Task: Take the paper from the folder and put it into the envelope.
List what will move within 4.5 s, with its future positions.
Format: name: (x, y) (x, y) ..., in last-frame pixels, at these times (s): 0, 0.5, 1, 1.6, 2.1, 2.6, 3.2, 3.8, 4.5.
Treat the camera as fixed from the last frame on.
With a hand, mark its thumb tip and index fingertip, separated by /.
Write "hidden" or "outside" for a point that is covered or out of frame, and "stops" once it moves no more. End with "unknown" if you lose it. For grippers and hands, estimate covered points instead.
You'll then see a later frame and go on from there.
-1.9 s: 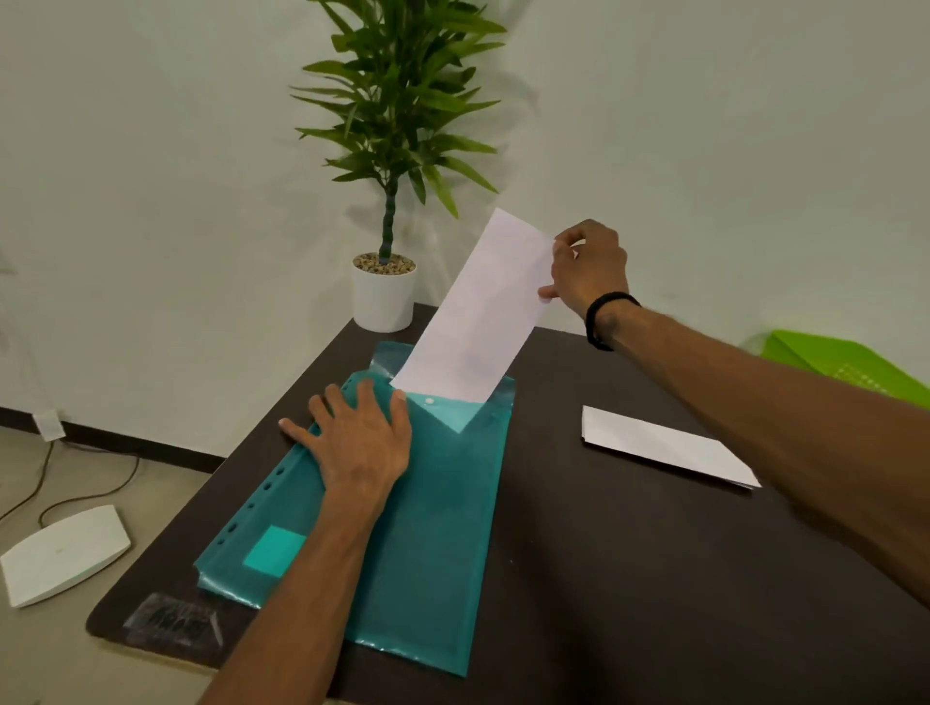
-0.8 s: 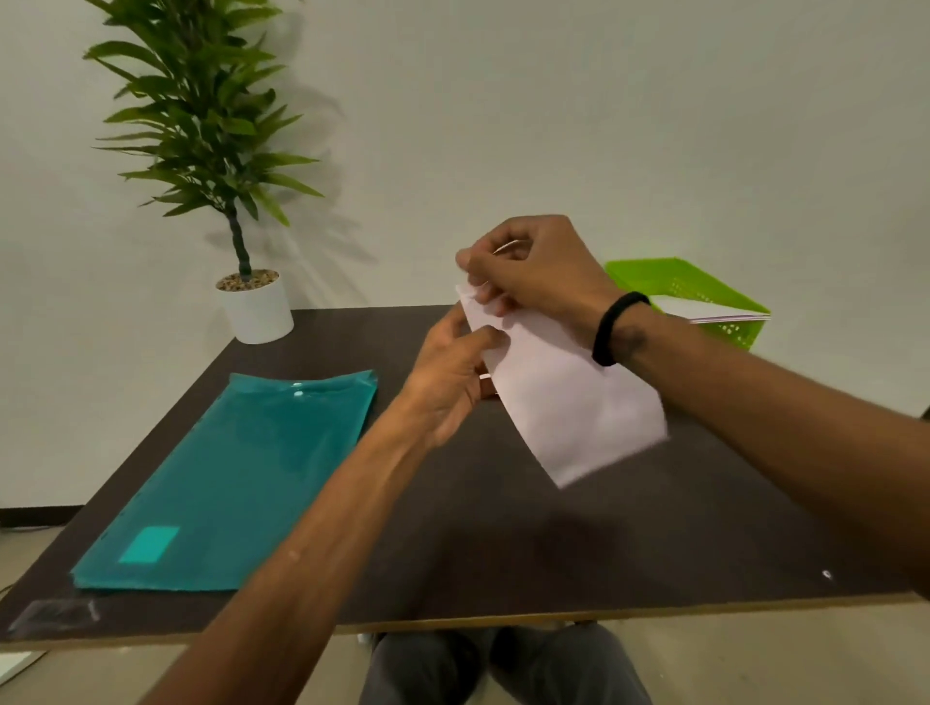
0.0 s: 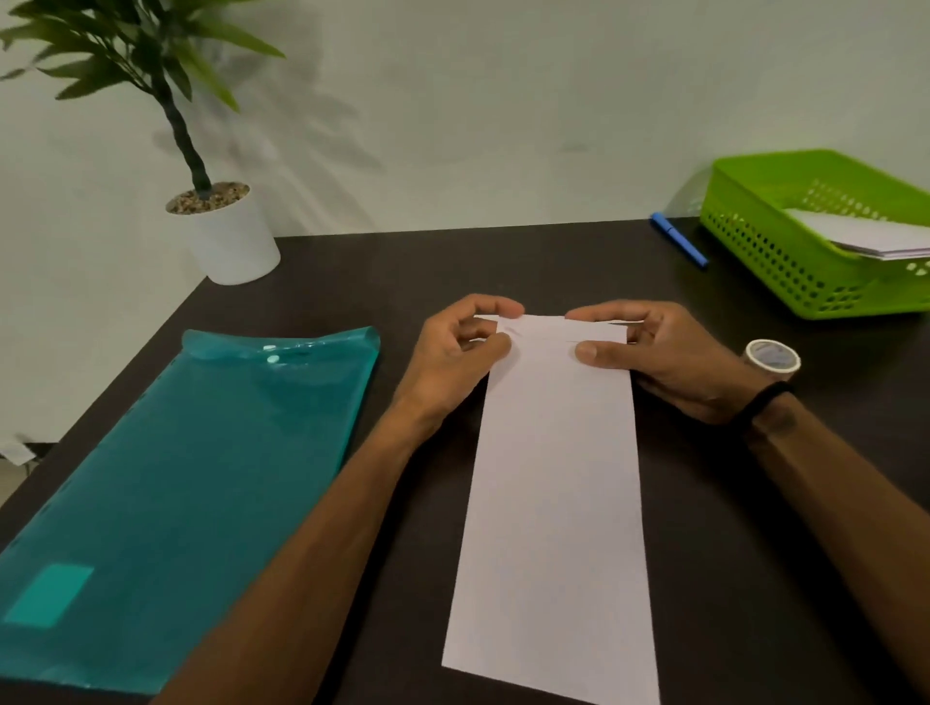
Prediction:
long white envelope: (557, 487) (550, 495) (573, 498) (547, 481) (448, 341) (439, 347) (463, 361) (485, 336) (522, 316)
left hand: (504, 335)/(516, 310) (515, 337)/(519, 327) (507, 322)/(509, 309) (532, 328)/(537, 333) (446, 277)/(435, 257) (433, 273)/(432, 257) (489, 291)/(466, 262) (537, 398)/(527, 259) (519, 382)/(492, 238)
right hand: (584, 355)/(572, 322) (585, 357)/(572, 316) (582, 367)/(567, 321) (590, 313)/(581, 334) (600, 338)/(593, 316) (590, 364)/(572, 327) (576, 357)/(565, 325) (586, 323)/(590, 302) (611, 329)/(595, 286)

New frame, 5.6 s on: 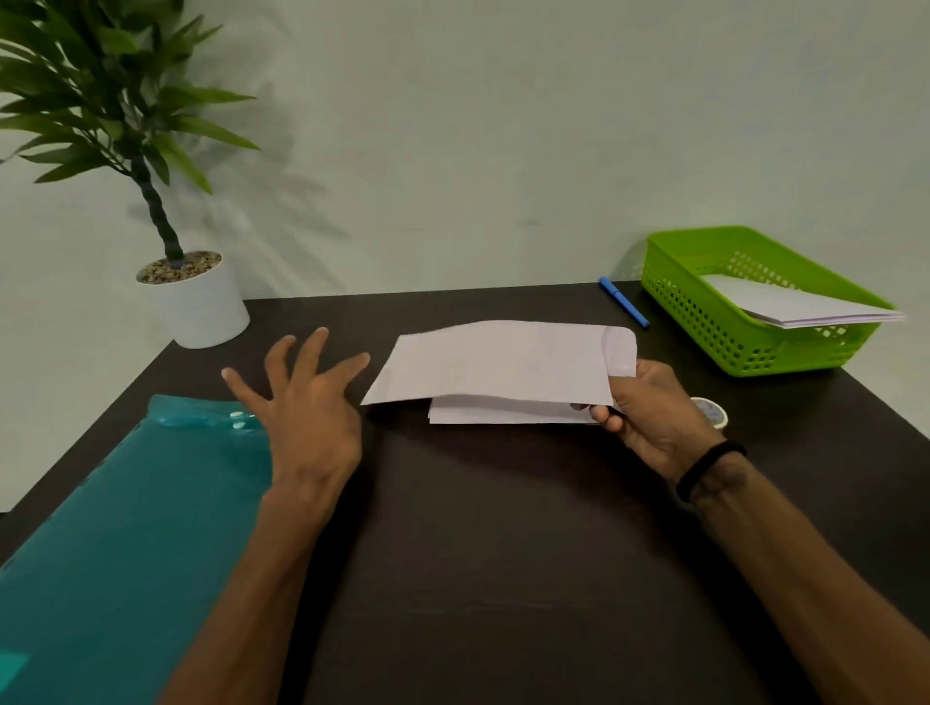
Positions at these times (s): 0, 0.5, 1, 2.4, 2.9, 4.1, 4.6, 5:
long white envelope: (497, 363) (481, 365) (461, 376) (445, 374) (443, 381) (475, 374) (455, 402) (407, 353)
left hand: (328, 413)/(359, 356) (472, 422)/(450, 333) (435, 405)/(445, 300) (438, 428)/(448, 318) (456, 431)/(465, 333) (433, 406)/(446, 322) (500, 462)/(491, 344) (451, 396)/(423, 295)
right hand: (582, 380)/(573, 371) (562, 368)/(560, 363) (552, 385)/(548, 351) (566, 374)/(579, 349) (578, 342)/(565, 352) (572, 364)/(537, 355) (593, 324)/(566, 347) (542, 420)/(560, 362)

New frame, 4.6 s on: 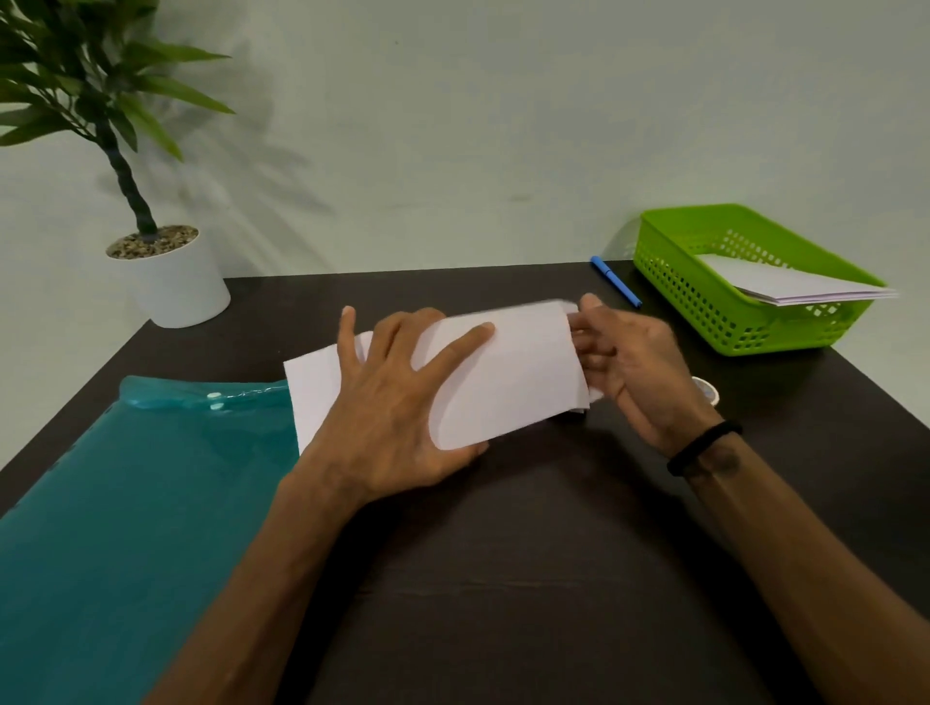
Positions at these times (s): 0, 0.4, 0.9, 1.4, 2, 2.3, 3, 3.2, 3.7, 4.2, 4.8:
long white envelope: (443, 381) (393, 329) (370, 337) (365, 344) (366, 347) (420, 364) (421, 358) (422, 362) (423, 359) (424, 350) (528, 536)
folded white paper: hidden (510, 385) (528, 358) (600, 263) (575, 304) (588, 329) (560, 334) hidden hidden hidden hidden
left hand: (489, 441)/(480, 321) (439, 374)/(409, 269) (418, 372)/(379, 273) (420, 383)/(380, 278) (427, 386)/(386, 277) (463, 416)/(449, 298) (464, 412)/(443, 295) (473, 415)/(448, 298) (493, 414)/(453, 298) (508, 411)/(436, 279) (473, 380)/(462, 346)
right hand: (586, 300)/(558, 325) (532, 399)/(551, 342) (573, 350)/(574, 325) (676, 285)/(681, 273) (642, 295)/(639, 285) (613, 306)/(634, 266) (565, 329)/(579, 314) (559, 334)/(561, 320) (552, 305)/(538, 283) (533, 344)/(573, 277) (517, 381)/(515, 359)

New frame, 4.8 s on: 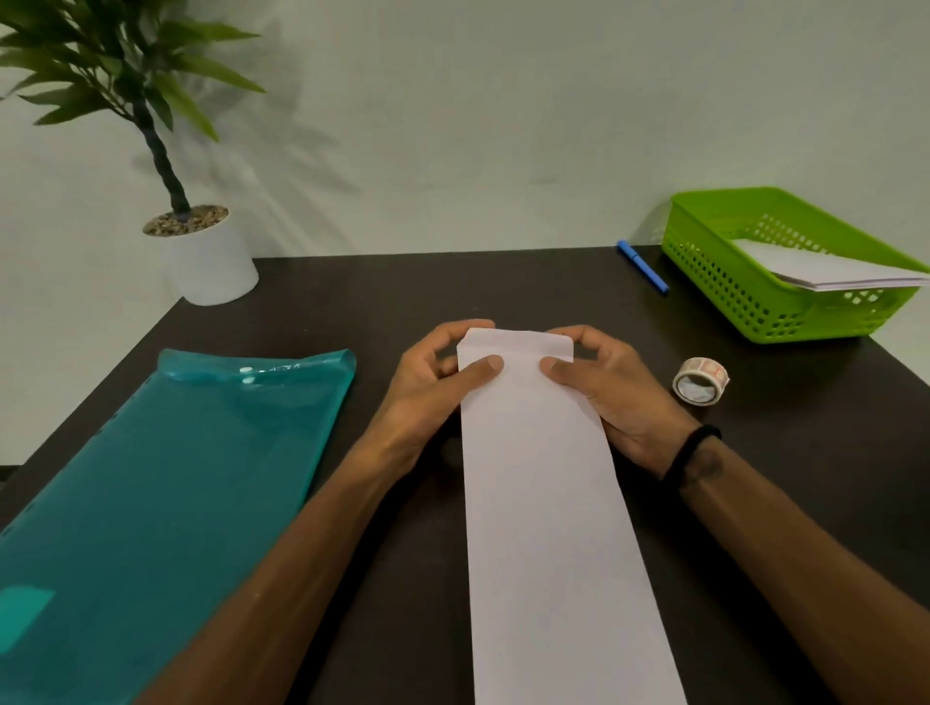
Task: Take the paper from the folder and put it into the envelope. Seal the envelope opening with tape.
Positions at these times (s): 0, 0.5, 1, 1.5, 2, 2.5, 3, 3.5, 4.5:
long white envelope: (549, 516) (550, 522) (557, 518) (556, 506) (545, 465) (512, 463) (529, 464) (517, 461) (512, 471)
small roll of tape: (700, 382) (700, 382) (700, 382) (700, 382) (700, 382) (700, 382) (700, 382) (700, 382) (588, 318)
left hand: (498, 362)/(488, 329) (495, 363)/(497, 364) (485, 363)/(486, 337) (470, 364)/(471, 319) (429, 349)/(403, 300) (370, 430)/(392, 399) (461, 502)/(439, 429) (460, 490)/(429, 422) (564, 343)/(549, 311)
right hand: (542, 365)/(540, 343) (537, 360)/(536, 362) (534, 366)/(549, 338) (570, 330)/(564, 324) (547, 453)/(533, 405) (559, 471)/(517, 459) (487, 517)/(492, 447) (601, 463)/(623, 406) (565, 330)/(607, 280)

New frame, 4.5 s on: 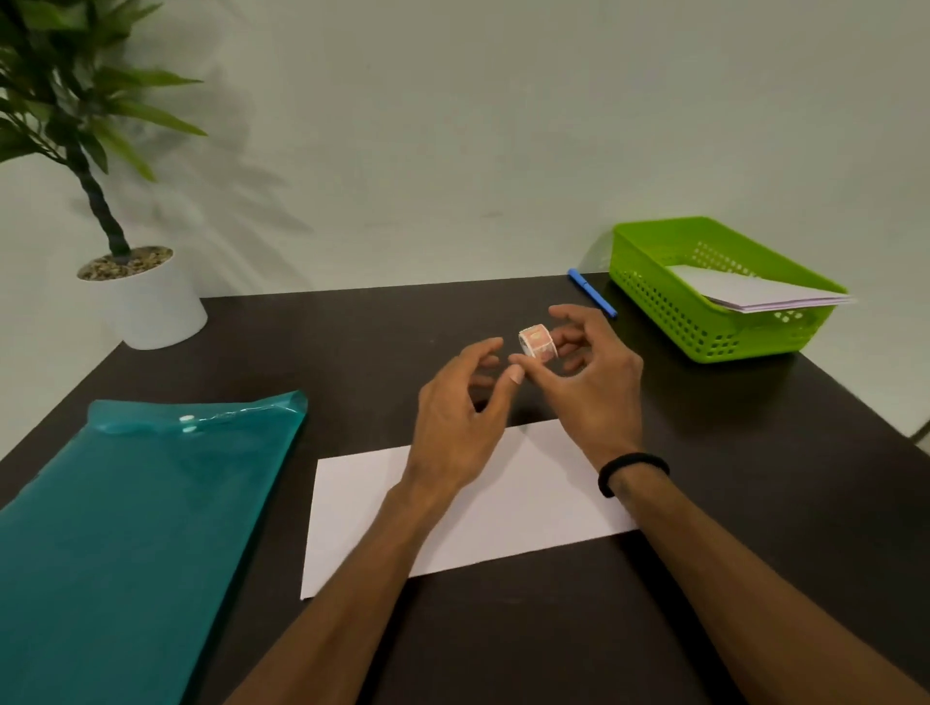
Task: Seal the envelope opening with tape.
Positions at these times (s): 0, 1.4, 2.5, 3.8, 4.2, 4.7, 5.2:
small roll of tape: (538, 345) (502, 373) (527, 368) hidden hidden hidden hidden
small piece of patterned tape: hidden hidden (478, 368) (500, 371) (517, 385) (507, 385) (527, 362)
left hand: (515, 371)/(499, 339) (488, 368)/(482, 357) (472, 360)/(462, 351) (495, 364)/(476, 347) (518, 385)/(506, 365) (507, 371)/(503, 382) (502, 378)/(506, 378)
right hand: (515, 358)/(553, 308) (503, 400)/(497, 344) (509, 382)/(526, 350) (505, 371)/(509, 367) (519, 360)/(527, 342) (506, 368)/(516, 351) (531, 359)/(536, 353)

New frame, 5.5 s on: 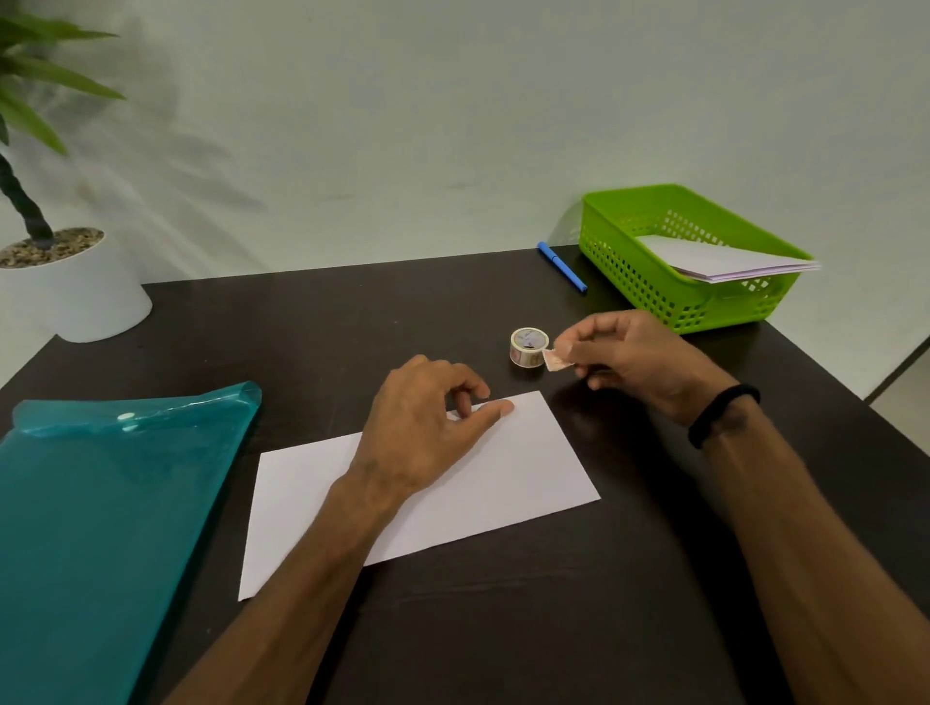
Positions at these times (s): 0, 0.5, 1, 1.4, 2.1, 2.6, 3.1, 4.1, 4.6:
small piece of patterned tape: (557, 358) (530, 400) (526, 400) stops
left hand: (508, 400)/(489, 390) (525, 423)/(506, 400) (529, 419)/(514, 389) (530, 421)/(512, 389) (530, 417)/(518, 382) (538, 421)/(517, 387) (538, 421)/(512, 391) (533, 427)/(494, 396) (535, 419)/(513, 382)
right hand: (559, 354)/(558, 353) (530, 389)/(529, 386) (524, 387)/(524, 389) (525, 382)/(522, 390) (522, 383)/(518, 390) (522, 387)/(515, 387) (520, 392)/(518, 391) (522, 393)/(520, 367) (520, 396)/(516, 375)

